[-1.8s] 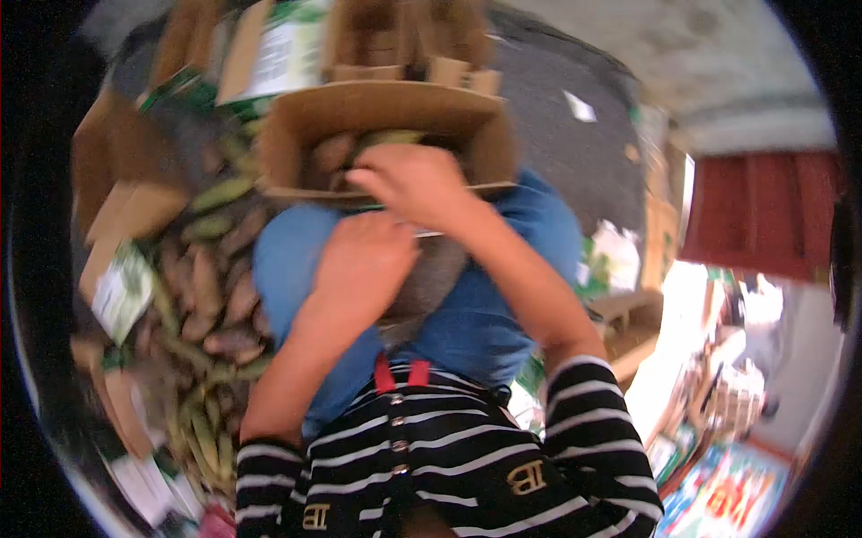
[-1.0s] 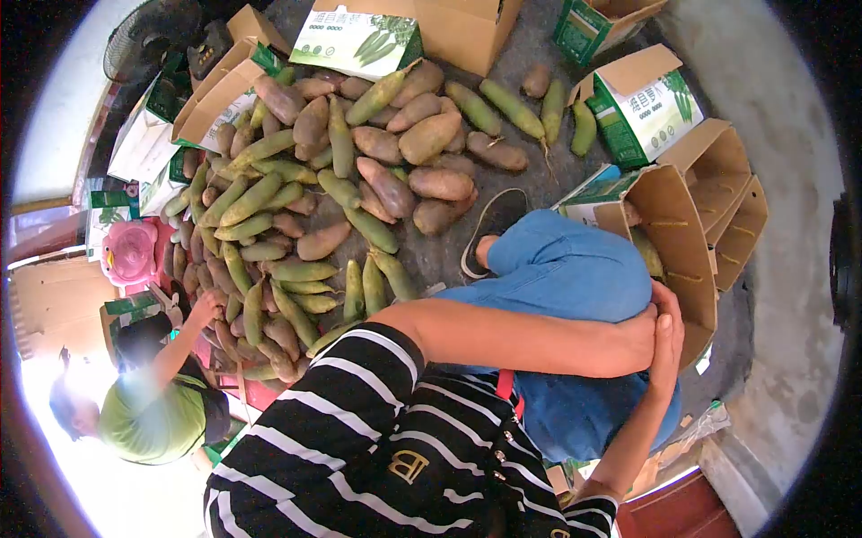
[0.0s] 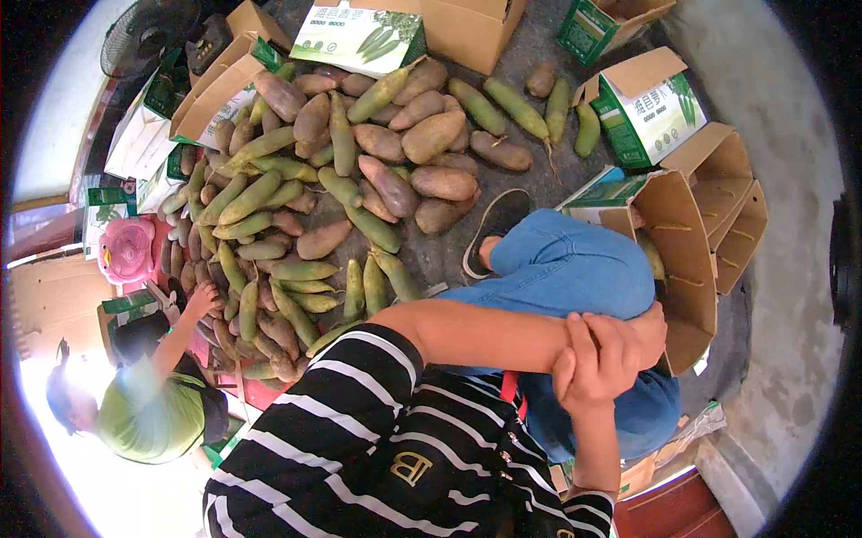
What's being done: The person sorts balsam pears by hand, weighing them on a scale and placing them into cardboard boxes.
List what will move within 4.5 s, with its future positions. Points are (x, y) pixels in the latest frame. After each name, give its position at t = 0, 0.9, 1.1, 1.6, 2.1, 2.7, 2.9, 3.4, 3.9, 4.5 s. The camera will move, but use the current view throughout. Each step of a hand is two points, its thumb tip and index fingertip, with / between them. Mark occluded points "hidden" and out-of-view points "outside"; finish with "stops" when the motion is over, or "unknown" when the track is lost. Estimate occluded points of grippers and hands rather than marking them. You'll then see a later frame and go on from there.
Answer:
left hand: (636, 353)/(648, 345) (635, 362)/(646, 353) (635, 364)/(645, 355) (636, 366)/(645, 357) (636, 369)/(645, 358) (644, 347)/(655, 336) (650, 349)/(662, 333) (683, 358)/(708, 357) (687, 349)/(708, 340) (532, 177)/(537, 155)
right hand: (562, 349)/(576, 317) (464, 344)/(487, 301) (467, 339)/(491, 301) (472, 338)/(493, 302) (473, 337)/(496, 302) (548, 357)/(585, 313) (645, 339)/(673, 301) (688, 304)/(693, 291) (681, 479)/(702, 489) (617, 320)/(636, 289)

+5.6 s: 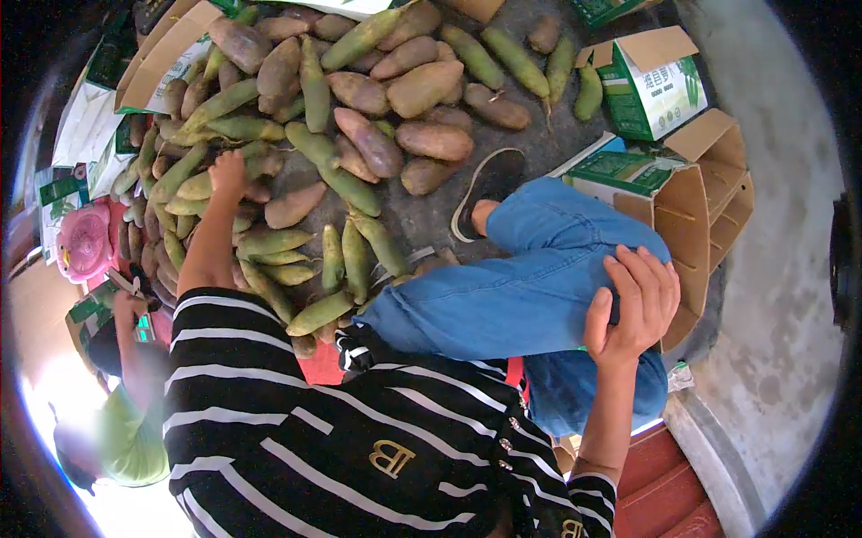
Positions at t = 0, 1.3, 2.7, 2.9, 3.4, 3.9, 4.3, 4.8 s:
large smooth green radish: (207, 182) (711, 265) (651, 237) stops
green radish with long thin root: (331, 258) (331, 258) (331, 258) (331, 258) (331, 258) (330, 261) (356, 262) (570, 173)
left hand: (240, 179)/(235, 159) (714, 293)/(737, 268) (379, 235)/(370, 217) (364, 234)/(352, 222) (345, 224)/(339, 213) (344, 210)/(341, 209) (376, 198)/(376, 202) (577, 124)/(570, 129)
right hand: (604, 287)/(613, 260) (664, 306)/(651, 307) (646, 314)/(654, 305) (649, 313)/(653, 302) (651, 312)/(652, 302) (649, 312)/(651, 301) (647, 312)/(649, 301) (646, 317)/(653, 308)

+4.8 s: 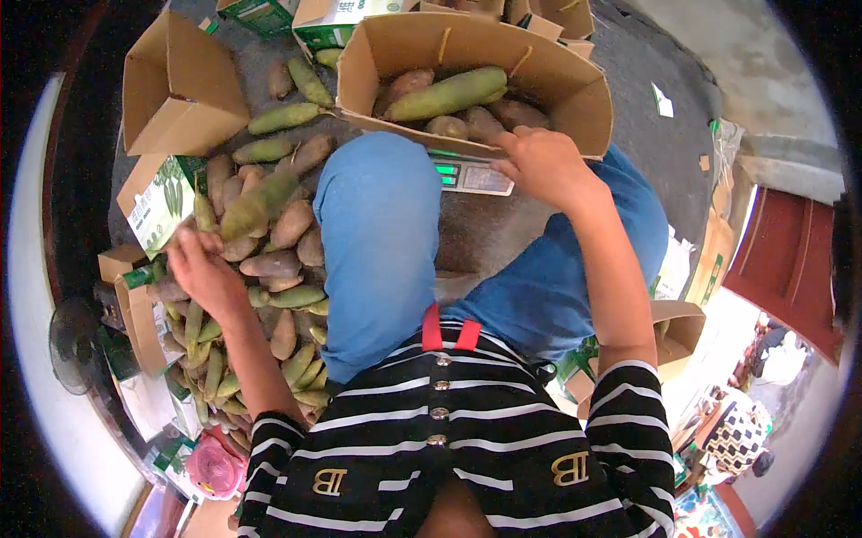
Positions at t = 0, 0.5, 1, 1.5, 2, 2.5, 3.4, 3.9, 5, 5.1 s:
green radish with long thin root: (259, 204) (211, 126) (518, 29) (489, 129) (468, 127) (521, 104) (527, 56) (503, 31) (508, 118) (508, 118)
open cardboard box with yellow handles: (471, 87) (484, 88) (496, 89) (498, 91) (499, 89) (481, 89) (470, 100) (475, 103) stops
right hand: (501, 164)/(507, 145) (507, 163)/(515, 148) (509, 166)/(518, 151) (515, 162)/(523, 151) (474, 120)/(460, 106) (535, 84)/(525, 70) (586, 48)/(575, 23) (584, 31)/outside (544, 58)/(550, 42) (551, 58)/(555, 45)

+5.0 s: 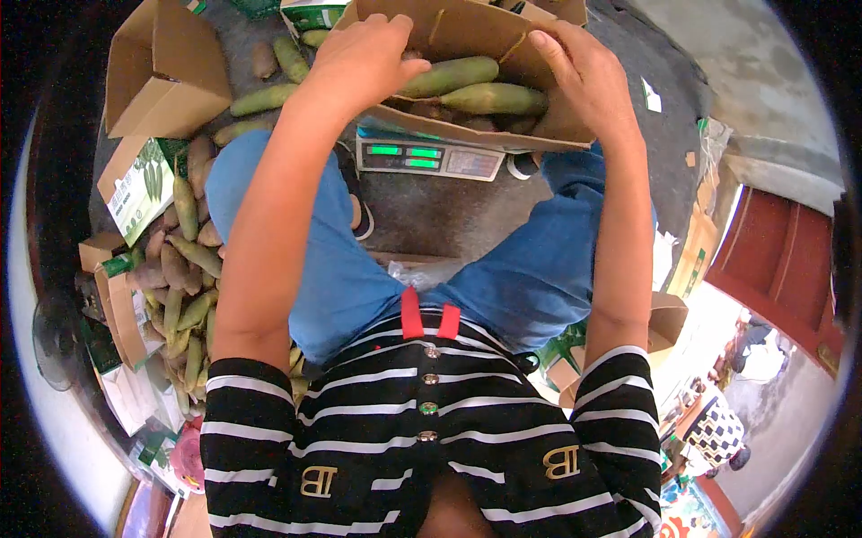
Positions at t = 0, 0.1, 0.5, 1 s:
left hand: (420, 61)/(400, 26) (421, 59)/(404, 24) (428, 60)/(414, 35) (411, 38)/(395, 8)
right hand: (538, 39)/(544, 25) (545, 39)/(549, 29) (526, 50)/(533, 43) (621, 78)/(633, 64)

